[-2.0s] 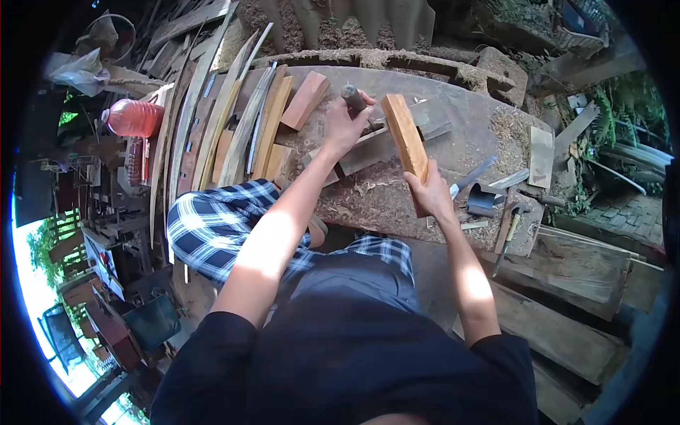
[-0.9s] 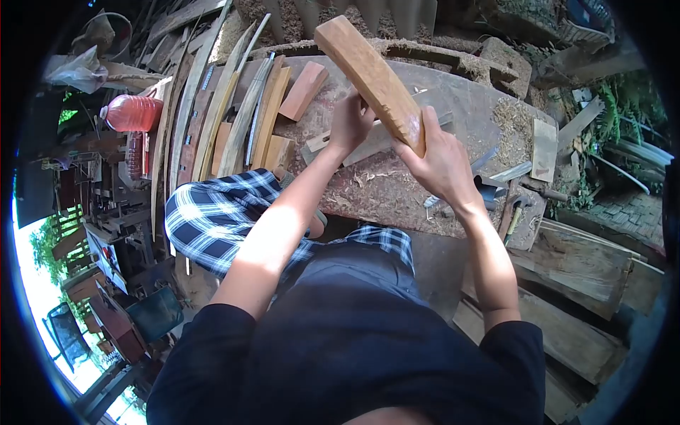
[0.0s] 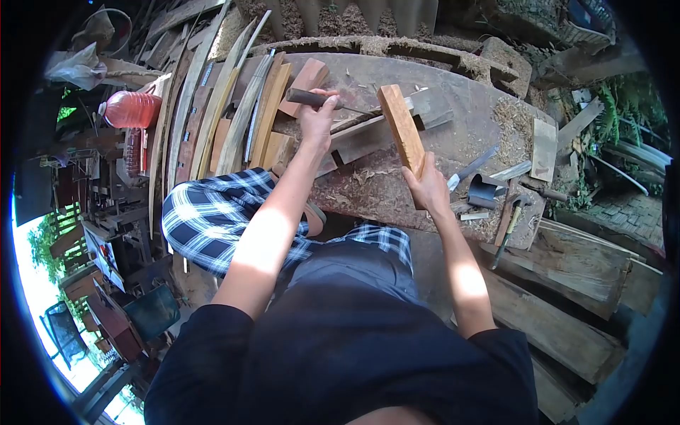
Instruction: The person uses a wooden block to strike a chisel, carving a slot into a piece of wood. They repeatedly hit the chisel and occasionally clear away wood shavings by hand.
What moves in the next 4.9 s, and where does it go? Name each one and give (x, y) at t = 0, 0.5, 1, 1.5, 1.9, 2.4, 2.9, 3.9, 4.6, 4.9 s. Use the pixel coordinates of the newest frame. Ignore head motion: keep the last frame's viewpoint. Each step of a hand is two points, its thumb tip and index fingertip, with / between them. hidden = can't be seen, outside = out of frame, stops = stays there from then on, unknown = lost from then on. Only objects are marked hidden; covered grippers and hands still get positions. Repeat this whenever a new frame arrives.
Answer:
orange-brown wooden striking block: (406, 140) (407, 140) (381, 88) (413, 107) (409, 142) (432, 76) (381, 79) (409, 142) (428, 83) (396, 84)
chisel with dark wooden handle: (325, 101) (351, 87) (372, 105) (347, 96) (351, 95) (374, 91) (369, 102) (359, 94) (372, 92) (377, 107)
left hand: (334, 96)/(326, 91) (367, 93)/(363, 89) (384, 104)/(380, 94) (361, 97)/(359, 94) (366, 98)/(364, 93) (384, 99)/(378, 91) (379, 104)/(374, 100) (372, 99)/(367, 94) (383, 100)/(372, 89) (386, 111)/(378, 102)
right hand: (405, 169)/(426, 161) (405, 171)/(426, 162) (404, 144)/(428, 117) (411, 146)/(431, 140) (408, 167)/(428, 163) (417, 119)/(436, 109) (397, 133)/(422, 113) (408, 171)/(429, 165) (419, 129)/(438, 122) (406, 138)/(431, 118)

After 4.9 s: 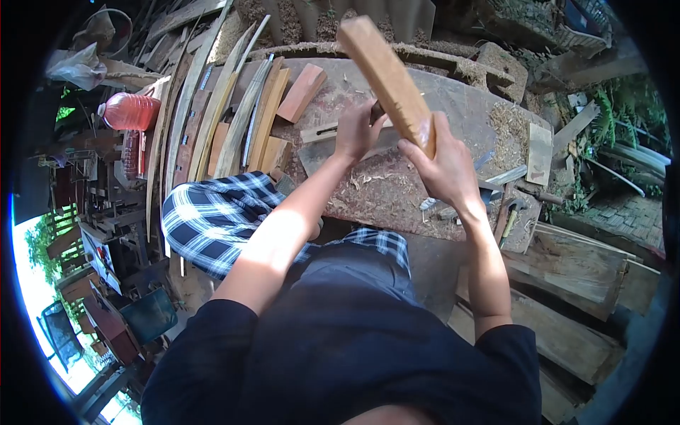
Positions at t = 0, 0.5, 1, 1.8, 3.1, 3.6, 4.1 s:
orange-brown wooden striking block: (393, 90) (406, 144) (409, 141) (393, 73) hidden (406, 149) (392, 101)
chisel with dark wooden handle: (375, 113) (352, 96) (362, 94) (369, 99) (352, 94) (357, 92) (360, 102)
left hand: (384, 116)/(376, 107) (370, 102)/(364, 98) (377, 101)/(367, 96) (379, 107)/(369, 101) (367, 100)/(363, 96) (370, 99)/(365, 95) (373, 112)/(367, 104)
right hand: (403, 142)/(427, 123) (402, 172)/(420, 168) (405, 171)/(423, 166) (401, 131)/(426, 107) unknown

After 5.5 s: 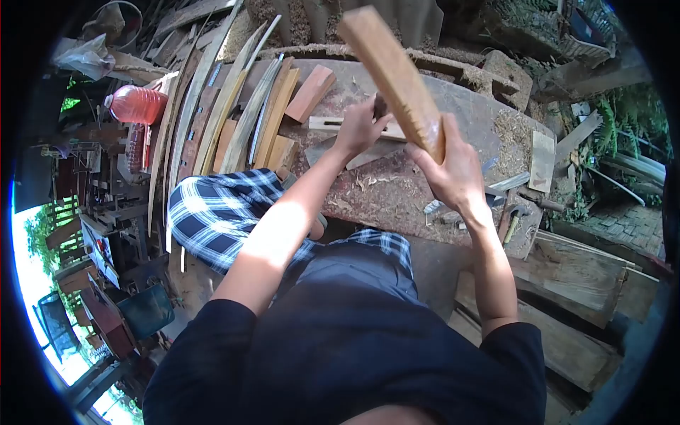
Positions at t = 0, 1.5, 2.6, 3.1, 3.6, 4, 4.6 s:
orange-brown wooden striking block: (399, 89) (409, 157) (415, 114) (409, 155) (409, 154) (423, 132) (422, 141)
chisel with dark wooden handle: (379, 107) (364, 102) (356, 109) (354, 108) (361, 105) (365, 111) (372, 105)
left hand: (387, 117)/(380, 110) (379, 108)/(373, 102) (371, 112)/(365, 108) (371, 112)/(367, 108) (377, 113)/(371, 108) (381, 120)/(369, 116) (385, 113)/(375, 108)
right hand: (411, 148)/(436, 124) (408, 188)/(428, 180) (412, 148)/(431, 141) (409, 183)/(429, 176) (409, 183)/(430, 174) (418, 166)/(434, 161) (418, 172)/(433, 169)

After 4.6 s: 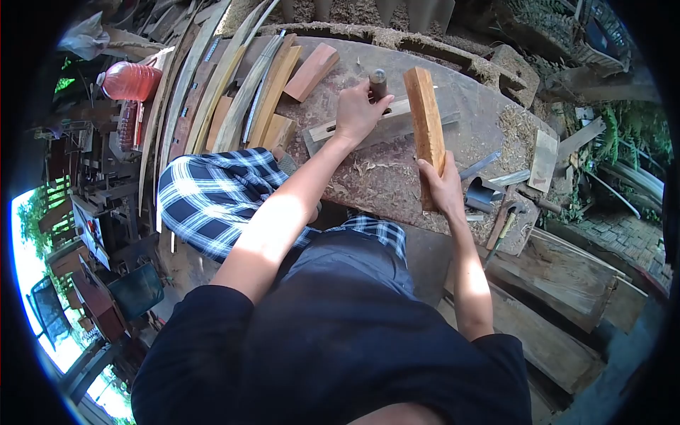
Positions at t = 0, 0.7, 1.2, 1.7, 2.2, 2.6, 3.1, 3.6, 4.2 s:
orange-brown wooden striking block: (427, 130) (422, 75) (418, 133) (428, 65) (396, 73) (420, 101) (449, 159) stops
chisel with dark wooden handle: (378, 88) (387, 104) (369, 90) (379, 90) (379, 94) (352, 89) (340, 97) (344, 102) (363, 105)
left hand: (391, 98)/(381, 92) (398, 110)/(388, 100) (381, 100)/(376, 92) (391, 100)/(381, 93) (391, 102)/(379, 97) (366, 93)/(361, 90) (351, 94)/(349, 89) (356, 102)/(352, 92) (371, 98)/(368, 90)
right hand: (421, 162)/(436, 159) (420, 137)/(443, 123) (414, 159)/(431, 156) (426, 115)/(448, 99) (408, 124)/(435, 104) (416, 138)/(432, 135) (433, 181)/(456, 183) (401, 126)/(413, 92) (410, 143)/(412, 123)

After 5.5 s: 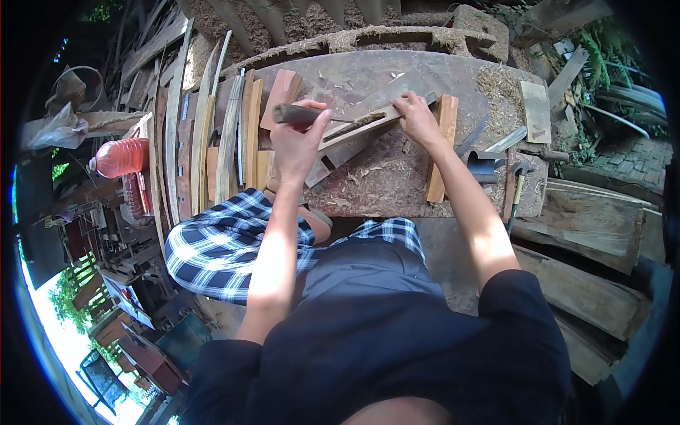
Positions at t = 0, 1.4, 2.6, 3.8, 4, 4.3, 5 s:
orange-brown wooden striking block: (442, 149) (449, 144) (406, 135) stops
chisel with dark wooden handle: (312, 117) (357, 124) (337, 106) (363, 117) stops
pale slotted wooden workpiece: (351, 138) (380, 146) stops
left hand: (328, 115)/(325, 110) (374, 125)/(368, 116) (356, 110)/(348, 106) (381, 121)/(375, 112) (378, 120)/(374, 111) (380, 125)/(375, 115) (377, 123)/(370, 112)
right hand: (404, 118)/(392, 103) (447, 181)/(457, 157) (413, 172)/(432, 140) stops

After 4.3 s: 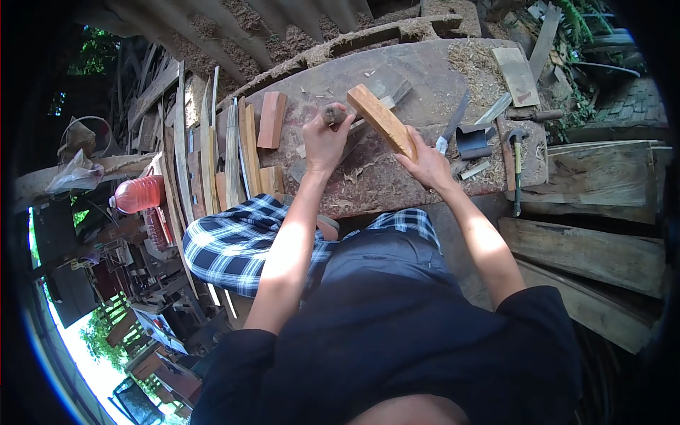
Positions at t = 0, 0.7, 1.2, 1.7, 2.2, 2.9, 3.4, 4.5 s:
orange-brown wooden striking block: (386, 126) (386, 127) (324, 57) (376, 97) (382, 109) (325, 86) (385, 113) (351, 85)
chisel with dark wooden handle: (334, 117) (330, 118) (332, 114) (323, 126) (329, 120) (334, 121) (318, 116) (337, 109)
left hand: (350, 118)/(344, 111) (347, 117)/(339, 110) (349, 113)/(340, 106) (340, 124)/(333, 118) (344, 119)/(338, 113) (349, 116)/(342, 109) (338, 114)/(330, 108) (354, 112)/(344, 111)
right hand: (398, 157)/(411, 125) (399, 159)/(411, 127) (362, 114)/(370, 48) (390, 138)/(406, 97) (395, 148)/(410, 107) (373, 139)/(373, 74) (396, 144)/(409, 110) (383, 124)/(385, 74)

